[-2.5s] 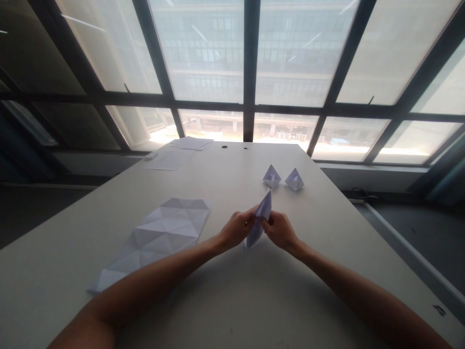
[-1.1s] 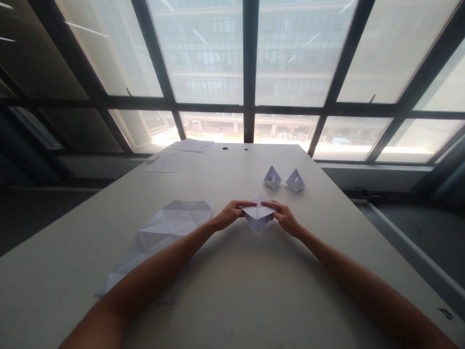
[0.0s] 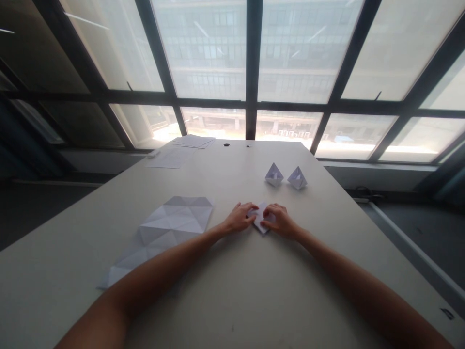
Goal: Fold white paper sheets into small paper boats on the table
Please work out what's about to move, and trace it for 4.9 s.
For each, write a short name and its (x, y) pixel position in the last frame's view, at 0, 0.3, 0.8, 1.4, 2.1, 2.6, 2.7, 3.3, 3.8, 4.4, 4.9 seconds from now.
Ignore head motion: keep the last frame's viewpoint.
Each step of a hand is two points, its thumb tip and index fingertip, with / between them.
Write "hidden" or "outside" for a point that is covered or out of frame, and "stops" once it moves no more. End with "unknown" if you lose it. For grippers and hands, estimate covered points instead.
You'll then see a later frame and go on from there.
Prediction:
folded white paper boat: (261, 218) (262, 219) (260, 221) (259, 217) (256, 214) (258, 222) (257, 223) (257, 228) (256, 229) (259, 224) (259, 221)
left hand: (255, 218)/(259, 210) (258, 231)/(264, 225) (257, 211)/(258, 214) (256, 213)/(254, 218) (256, 206)/(261, 209) (260, 210)/(262, 211) (259, 210)/(262, 212) (262, 211)/(259, 217) (261, 208)/(255, 219) (257, 214)/(258, 204) (254, 219)/(254, 210)
right hand: (262, 222)/(264, 217) (264, 218)/(262, 218) (264, 232)/(258, 211) (272, 220)/(259, 215) (263, 215)/(261, 205) (264, 210)/(263, 213) (264, 210)/(264, 214) (266, 213)/(264, 216) (263, 213)/(261, 218) (267, 212)/(265, 211) (267, 216)/(266, 210)

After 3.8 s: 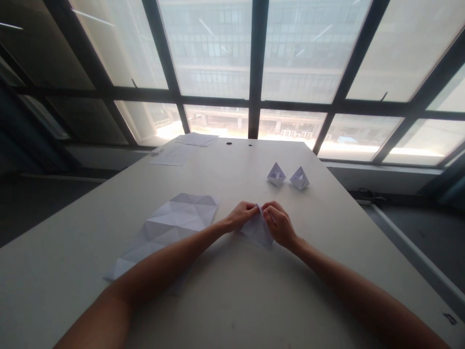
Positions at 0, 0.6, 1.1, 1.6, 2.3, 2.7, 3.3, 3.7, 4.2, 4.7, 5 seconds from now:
folded white paper boat: (258, 228) (260, 223) (261, 220) (260, 219) (262, 217) (263, 217) (264, 208) (265, 205) (271, 204) (266, 210) (263, 213)
left hand: (263, 207)/(257, 218) (259, 213)/(260, 203) (256, 218)/(255, 209) (248, 216)/(261, 215) (256, 223)/(265, 213) (256, 220)/(260, 213) (258, 215)/(257, 205) (257, 203)/(258, 201) (267, 212)/(272, 208) (266, 216)/(269, 202) (263, 213)/(270, 206)
right hand: (265, 213)/(264, 217) (269, 211)/(267, 210) (269, 216)/(268, 210) (274, 222)/(262, 222) (269, 223)/(267, 220) (269, 223)/(272, 213) (272, 209)/(272, 199) (276, 204)/(276, 204) (268, 207)/(273, 196) (266, 213)/(262, 205) (268, 216)/(260, 203)

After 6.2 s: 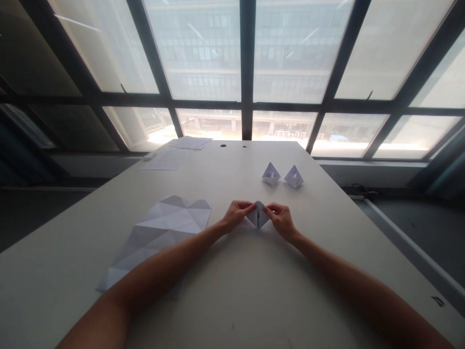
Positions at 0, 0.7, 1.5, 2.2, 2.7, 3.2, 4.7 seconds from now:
folded white paper boat: (258, 214) (252, 199) (260, 215) (258, 214) (249, 182) (252, 172) (250, 174)
creased white paper sheet: (162, 238) (162, 238) (162, 238) (162, 238) (162, 238) (162, 238) (254, 231)
left hand: (257, 206)/(260, 210) (242, 191)/(245, 192) (260, 216)/(261, 216) (250, 218)/(250, 220) (247, 189)/(244, 185) (249, 173)/(246, 170) (243, 230)/(246, 212)
right hand: (263, 208)/(262, 212) (267, 215)/(271, 220) (262, 214)/(263, 216) (263, 218)/(265, 215) (268, 206)/(269, 210) (268, 209)/(268, 212) (263, 224)/(259, 214)

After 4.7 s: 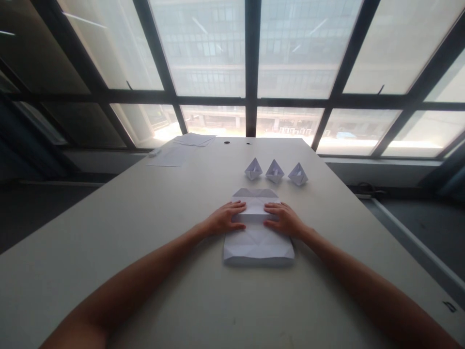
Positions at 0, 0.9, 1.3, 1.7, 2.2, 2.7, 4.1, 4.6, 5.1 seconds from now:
creased white paper sheet: (257, 229) (264, 219) (263, 222) (254, 224) (253, 225) (246, 220) (256, 219) (256, 220) (256, 216)
left hand: (246, 227)/(249, 209) (254, 219)/(257, 206) (258, 231)/(256, 208) (253, 224)/(255, 207) (252, 220)/(253, 206) (244, 208)/(245, 192) (244, 214)/(254, 209) (253, 230)/(256, 209) (251, 230)/(254, 209)
right hand: (266, 222)/(263, 211) (275, 205)/(275, 200) (274, 209)/(276, 197) (257, 228)/(253, 214) (254, 236)/(251, 215) (254, 234)/(253, 214) (271, 214)/(265, 207) (260, 228)/(257, 209) (263, 228)/(259, 209)

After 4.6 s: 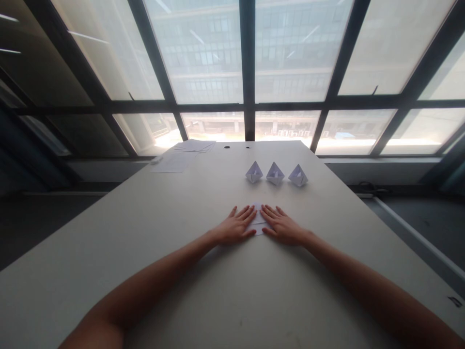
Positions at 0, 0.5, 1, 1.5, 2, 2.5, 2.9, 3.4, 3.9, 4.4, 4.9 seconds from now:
creased white paper sheet: (258, 221) (257, 217) (258, 209) (252, 217) (256, 218) (256, 226) (254, 226) (254, 226) (255, 201) (257, 217) (258, 211)
left hand: (256, 232)/(258, 211) (253, 232)/(256, 211) (246, 203)/(243, 205) (235, 205)/(237, 201) (253, 219)/(257, 217) (256, 223)/(259, 221) (261, 229)/(252, 226) (259, 225)/(254, 224) (251, 213)/(250, 217) (253, 207)/(257, 206) (245, 208)/(254, 203)
right hand: (263, 230)/(258, 211) (265, 229)/(261, 211) (275, 203)/(276, 205) (273, 212)/(273, 214) (271, 212)/(272, 221) (262, 219)/(259, 216) (263, 217)/(256, 211) (261, 215)/(256, 210) (257, 214)/(263, 207) (264, 209)/(260, 201) (273, 206)/(262, 204)

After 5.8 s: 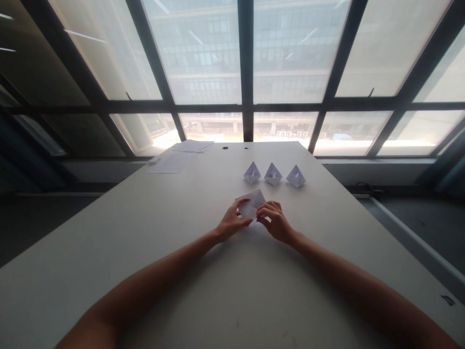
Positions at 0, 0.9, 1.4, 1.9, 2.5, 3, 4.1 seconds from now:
creased white paper sheet: (251, 206) (256, 211) (252, 222) (254, 229) (254, 231) (255, 227) (253, 221)
left hand: (255, 219)/(250, 200) (249, 206)/(253, 204) (255, 215)/(258, 217) (254, 214)/(255, 216) (255, 215)/(251, 218) (256, 213)/(257, 217) (251, 231)/(255, 220)
right hand: (256, 218)/(257, 221) (266, 207)/(264, 210) (259, 211)/(258, 209) (257, 214)/(256, 211) (259, 209)/(260, 213) (257, 213)/(257, 206) (263, 231)/(257, 227)

